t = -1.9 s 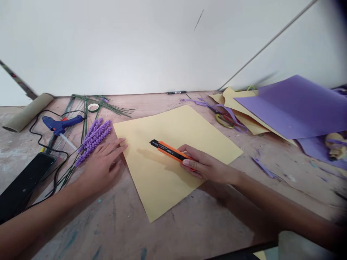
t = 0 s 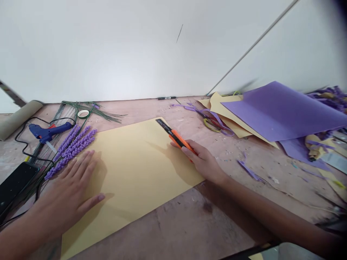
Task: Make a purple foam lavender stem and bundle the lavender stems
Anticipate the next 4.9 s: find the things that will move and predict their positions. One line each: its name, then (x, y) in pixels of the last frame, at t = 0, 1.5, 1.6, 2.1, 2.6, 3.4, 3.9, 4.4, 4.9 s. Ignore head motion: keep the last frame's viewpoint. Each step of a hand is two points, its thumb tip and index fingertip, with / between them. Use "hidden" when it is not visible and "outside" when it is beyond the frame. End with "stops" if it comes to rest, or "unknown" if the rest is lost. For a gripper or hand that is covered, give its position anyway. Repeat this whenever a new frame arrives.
orange utility knife: (176, 138) (160, 118) (163, 126) (150, 133) (147, 140) (157, 129) (147, 138) (145, 139) (144, 139)
large yellow paper sheet: (133, 177) (127, 175) (124, 179) stops
left hand: (103, 195)/(100, 158) (142, 143)/(136, 132) (141, 141)/(136, 131) (135, 135)/(133, 124) (135, 135)/(135, 127) (134, 135)/(134, 127) stops
right hand: (180, 146)/(175, 146) (167, 126)/(159, 119) (156, 129)/(157, 122) (145, 132)/(140, 126) (143, 139)/(138, 131) (152, 129)/(150, 117) (142, 137)/(136, 128) (142, 141)/(134, 130) (142, 140)/(134, 130)

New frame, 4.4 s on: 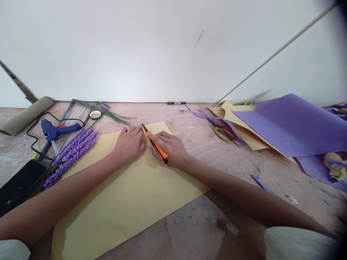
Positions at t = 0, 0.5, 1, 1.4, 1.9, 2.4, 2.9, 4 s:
orange utility knife: (157, 145) (156, 145) (156, 146) (156, 146) (156, 147) (161, 159) (184, 215) (216, 139)
left hand: (143, 139)/(144, 135) (144, 140)/(144, 134) (147, 141)/(144, 134) (149, 143)/(143, 133) (143, 140)/(143, 134) (143, 140)/(143, 135) (142, 141)/(142, 134) (139, 131)/(135, 128)
right hand: (152, 146)/(144, 135) (153, 146)/(145, 135) (152, 147)/(144, 134) (153, 147)/(145, 135) (154, 148)/(145, 135) (158, 160)/(150, 145) (181, 211)/(167, 194) (181, 140)/(173, 131)

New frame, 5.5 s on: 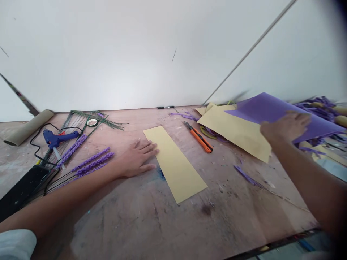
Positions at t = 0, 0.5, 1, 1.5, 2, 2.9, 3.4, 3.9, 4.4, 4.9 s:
orange utility knife: (199, 138) (189, 135) (158, 162) (210, 178) (202, 134) (210, 137) stops
small yellow paper piece: (165, 146) (154, 151) (153, 147) (153, 150) (153, 151) (152, 148) (156, 144) stops
small yellow paper piece: hidden hidden hidden (148, 193) (144, 201) stops
bunch of purple lavender stems: (84, 159) (84, 159) (84, 159) (84, 159) (84, 159) (83, 152) (72, 143) (67, 112) (112, 113) (121, 120)
left hand: (157, 167)/(159, 151) (141, 172)/(142, 151) (140, 176)/(147, 147) (140, 178)/(145, 147) (131, 178)/(135, 148) (81, 167)/(80, 167) (74, 148)/(64, 146) (73, 130)/(69, 140) (130, 127)/(125, 126) (143, 138)/(127, 147)
right hand: (251, 114)/(260, 111) (188, 141)/(192, 139) (159, 166)/(164, 167) (208, 181)/(214, 186) (198, 141)/(194, 133) (156, 137)/(154, 137) (168, 129)/(168, 129) (165, 130)/(164, 129) (162, 134)/(163, 132) (152, 136)/(152, 124)

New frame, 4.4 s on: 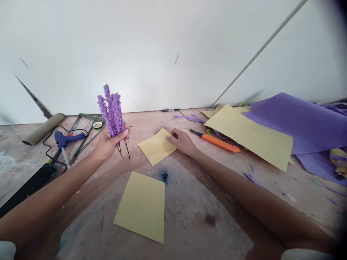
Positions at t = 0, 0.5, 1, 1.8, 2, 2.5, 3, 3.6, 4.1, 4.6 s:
small yellow paper piece: (158, 147) (156, 149) (156, 149) (156, 149) (156, 149) (156, 149) (157, 150) (151, 150) stops
bunch of purple lavender stems: (112, 117) (120, 123) (127, 120) (125, 123) (122, 122) (103, 112) (117, 119) (113, 124) (118, 121) (116, 117)
left hand: (130, 130)/(126, 129) (143, 141)/(128, 149) (148, 151)/(139, 156) (149, 151)/(142, 153) (149, 145)/(138, 147) (140, 123)/(122, 135) (140, 136)/(131, 138) (136, 145)/(138, 141) (137, 137)/(142, 136) (135, 137)/(131, 142)
right hand: (165, 137)/(167, 135) (154, 139)/(154, 127) (105, 134)/(126, 139) (115, 118)/(120, 126) (115, 114)/(114, 119) (157, 147)/(153, 139) (158, 146)/(158, 140) (125, 125)/(124, 120) (127, 119)/(136, 127) (127, 124)/(134, 135)

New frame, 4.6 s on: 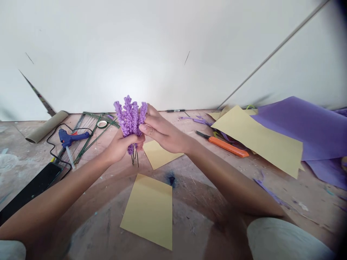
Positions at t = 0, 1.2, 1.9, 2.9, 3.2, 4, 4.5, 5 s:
small yellow paper piece: (160, 154) (165, 152) (154, 127) (152, 141) (156, 143) (236, 150) stops
bunch of purple lavender stems: (131, 121) (126, 120) (124, 117) (129, 120) (133, 124) (131, 124) (136, 123) (145, 128)
left hand: (143, 140)/(139, 145) (147, 133)/(131, 140) (147, 129)/(134, 140) (142, 142)/(146, 143) (145, 144)/(149, 147) (145, 153)/(154, 152) (146, 153)/(151, 153) (156, 160)/(146, 161)
right hand: (139, 127)/(143, 138) (170, 149)/(169, 142) (152, 129)/(152, 127) (150, 135)/(145, 122) (150, 110)/(135, 116) (125, 129)/(121, 121) (121, 134)/(123, 123) (122, 140)/(131, 134)

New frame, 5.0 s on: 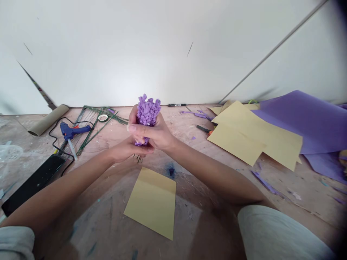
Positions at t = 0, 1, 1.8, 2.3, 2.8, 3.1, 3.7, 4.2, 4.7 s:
small yellow paper piece: (237, 139) (237, 139) (237, 139) (239, 139) (220, 133) (172, 166) (143, 141) (125, 145) (127, 147)
bunch of purple lavender stems: (146, 119) (142, 123) (139, 124) (140, 128) (138, 118) (132, 100) (123, 91) (123, 97) (123, 105)
left hand: (157, 151)/(147, 152) (160, 153)/(147, 157) (158, 145)/(141, 153) (158, 149)/(141, 154) (155, 142)/(139, 152) (150, 136)/(141, 149) (136, 122)/(138, 130) (139, 124)/(151, 125) (142, 125)/(151, 124)
right hand: (124, 129)/(133, 124) (119, 133)/(131, 130) (183, 111)/(183, 109) (231, 128)/(233, 130) (213, 125)/(217, 131) (164, 154)/(158, 151) (155, 128)/(156, 125) (142, 139)/(138, 138) (130, 154)/(134, 147)

